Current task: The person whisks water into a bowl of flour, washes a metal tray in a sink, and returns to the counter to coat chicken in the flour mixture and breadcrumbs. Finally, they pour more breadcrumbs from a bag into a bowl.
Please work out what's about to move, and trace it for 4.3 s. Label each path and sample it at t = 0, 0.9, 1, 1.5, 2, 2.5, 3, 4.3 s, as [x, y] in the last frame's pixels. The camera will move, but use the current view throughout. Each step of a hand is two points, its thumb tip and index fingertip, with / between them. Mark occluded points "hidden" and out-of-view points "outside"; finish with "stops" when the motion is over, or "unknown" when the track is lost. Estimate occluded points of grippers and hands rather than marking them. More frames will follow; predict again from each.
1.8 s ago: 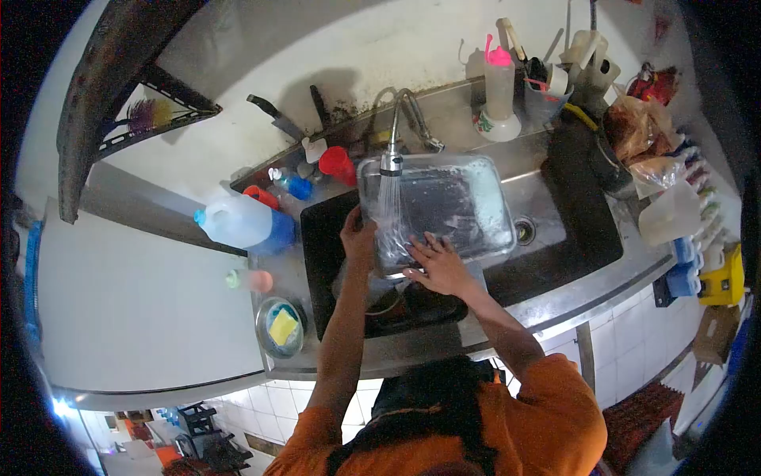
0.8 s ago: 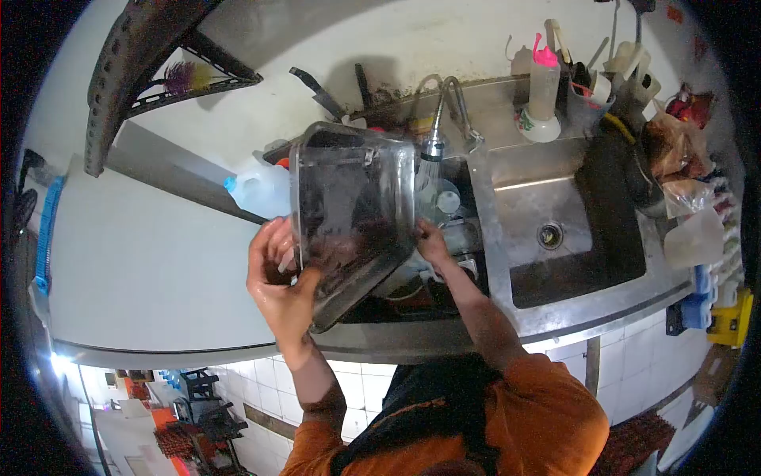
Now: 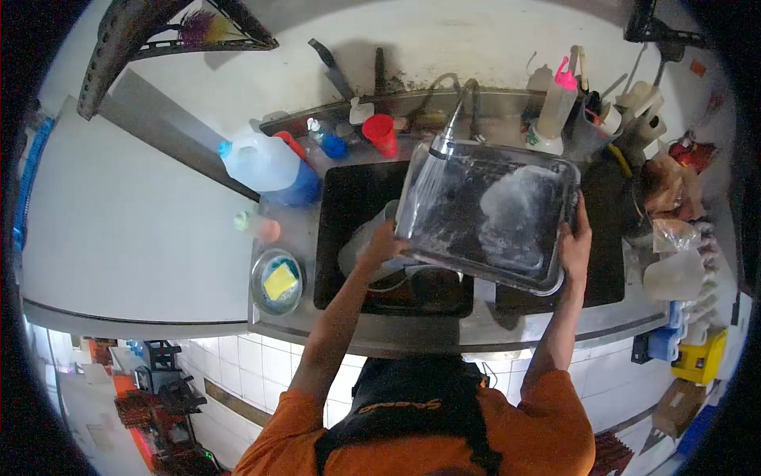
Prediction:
rectangular metal tray: [487, 217] [406, 172] [399, 172] [362, 228] [379, 247] [484, 221] [410, 201] [363, 251]
left hand: [411, 245]/[400, 220] [342, 218]/[343, 214] [332, 220]/[335, 211] [279, 245]/[269, 218] [274, 278]/[272, 250] [401, 241]/[387, 220] [338, 224]/[330, 189] [311, 312]/[302, 241]
right hand: [565, 223]/[576, 192] [432, 228]/[475, 217] [429, 228]/[472, 215] [444, 254]/[440, 235] [473, 267]/[469, 242] [559, 266]/[568, 234] [488, 236]/[493, 222] [425, 220]/[428, 215]

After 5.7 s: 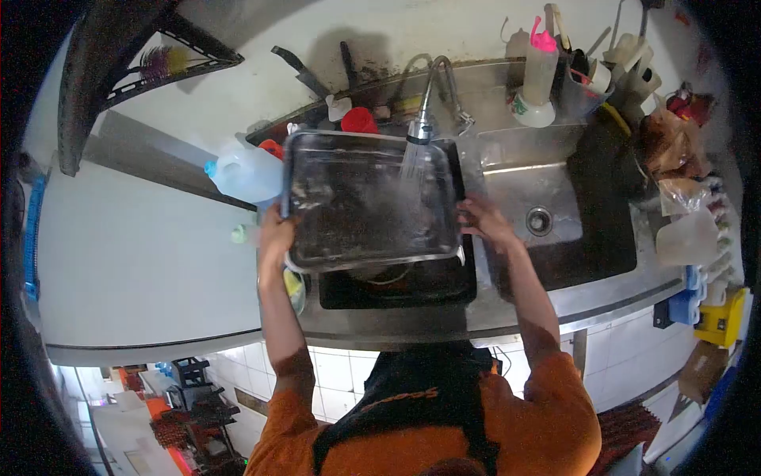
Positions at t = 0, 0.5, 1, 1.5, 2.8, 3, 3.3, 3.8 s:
rectangular metal tray: [371, 200] [342, 250] [439, 205] [402, 194] [324, 291] [386, 265] [330, 347] [310, 436]
left hand: [296, 215]/[293, 199] [260, 317]/[256, 307] [352, 224]/[349, 210] [327, 198]/[332, 191] [301, 401]/[280, 384] [309, 439]/[297, 432] outside outside
right hand: [468, 202]/[467, 195] [427, 174]/[398, 192] [512, 194]/[504, 176] [478, 175]/[477, 167] [423, 221]/[418, 212] [409, 238]/[406, 236] [369, 336]/[367, 313] [301, 451]/[301, 443]

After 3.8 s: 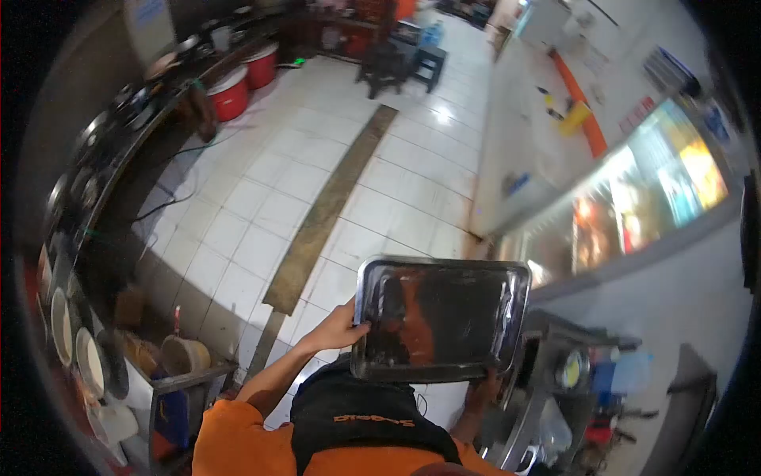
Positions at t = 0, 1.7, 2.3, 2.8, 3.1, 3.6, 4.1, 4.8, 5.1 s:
rectangular metal tray: [440, 319] [76, 259] [78, 290] [77, 288] [73, 284] [42, 247] [35, 225] [58, 264] [61, 279]
left hand: [367, 331]/[376, 298] [85, 281]/[87, 290] [96, 272]/[102, 280] [99, 292]/[105, 299] [142, 313]/[146, 312] [157, 312]/[161, 313] [134, 317]/[137, 319] [142, 314]/[145, 315] [156, 313]/[160, 312]
right hand: [489, 369]/[488, 363] [66, 219]/[68, 220] [58, 248]/[62, 250] [97, 228]/[101, 225] [60, 260]/[66, 260] [42, 222]/[41, 217] unknown

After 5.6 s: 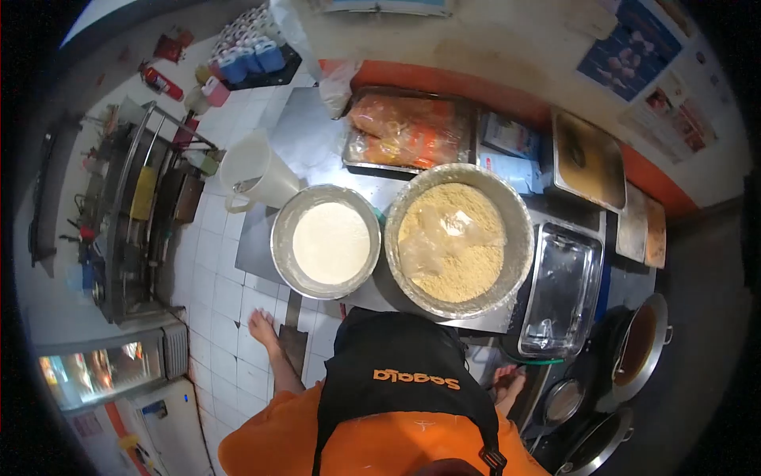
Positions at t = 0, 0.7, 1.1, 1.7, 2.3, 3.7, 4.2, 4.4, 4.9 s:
metal bowl of white batter: [326, 242] [339, 245] [348, 246] stops
large bowl of breadcrumbs: [459, 242] [468, 260] [473, 268] stops
left hand: [254, 311]/[257, 308] [288, 249]/[286, 246] [305, 245]/[288, 233] [463, 290]/[469, 278] [488, 319]/[490, 312] [431, 290]/[430, 281] [446, 294]/[456, 287] [463, 304]/[472, 297] [463, 239]/[486, 251]
right hand: [525, 367]/[512, 366] [502, 316]/[506, 315] [490, 301]/[505, 285] [479, 293]/[492, 271] [482, 292]/[479, 282] [455, 274]/[459, 257] [477, 282]/[491, 256] [470, 282]/[488, 258] [453, 277]/[462, 269]

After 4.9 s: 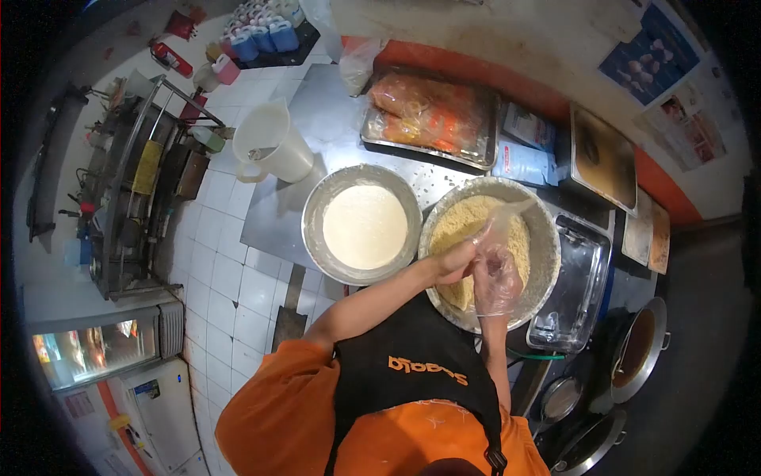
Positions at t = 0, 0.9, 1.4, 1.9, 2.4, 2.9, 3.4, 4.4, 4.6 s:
green-handled knife: hidden hidden hidden hidden hidden [457, 168] [478, 147] [462, 108] [464, 102]
left hand: [488, 221]/[508, 236] [507, 216]/[537, 187] [457, 114]/[464, 101] [403, 119]/[425, 108] [421, 111]/[427, 106] [422, 101]/[419, 96] [434, 87]/[424, 90] [426, 96]/[425, 93] [444, 100]/[448, 94]
right hand: [477, 258]/[486, 251] [478, 257]/[478, 258] [500, 262]/[506, 252] [417, 195]/[418, 191] [409, 187]/[411, 190] [479, 171]/[478, 172] [487, 168]/[477, 166] [476, 119]/[477, 126] [475, 111]/[479, 115]

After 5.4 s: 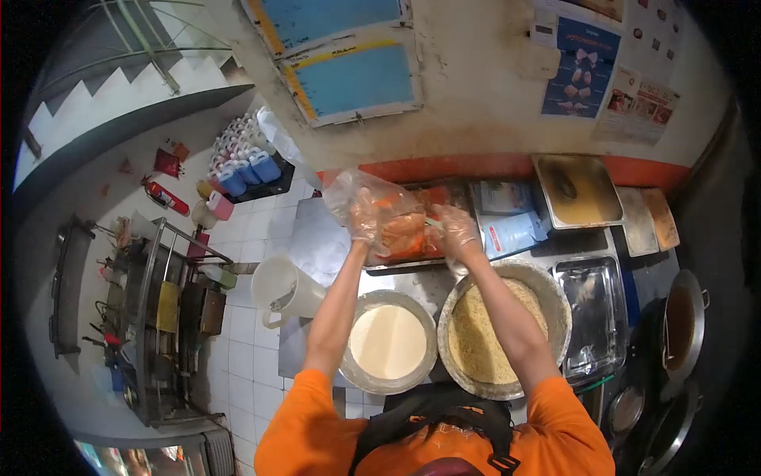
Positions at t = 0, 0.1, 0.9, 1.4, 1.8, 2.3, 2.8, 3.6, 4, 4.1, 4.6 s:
plastic bag of raw chicken: [390, 221] [390, 215] [393, 226] [405, 231] [402, 236] [404, 249] [403, 265] [412, 272] stops
raw chicken piece: hidden hidden hidden hidden hidden hidden hidden [448, 297] [443, 327] [438, 330] [389, 343]
left hand: [375, 192]/[374, 202] [368, 187]/[383, 193] [377, 156]/[397, 158] [388, 250]/[390, 222] [387, 260]/[390, 221] [369, 270]/[384, 233] [373, 285]/[380, 246] [441, 305]/[434, 284] [435, 329]/[432, 311] [425, 331]/[420, 313] [395, 350]/[395, 346]
right hand: [434, 227]/[439, 213] [399, 231]/[405, 221] [391, 244]/[390, 240] [418, 222]/[422, 218] [406, 243]/[415, 230] [418, 255]/[421, 249] [418, 275]/[416, 266] [468, 287]/[466, 281] [455, 314]/[459, 309] [453, 321]/[459, 315] [493, 345]/[503, 330]

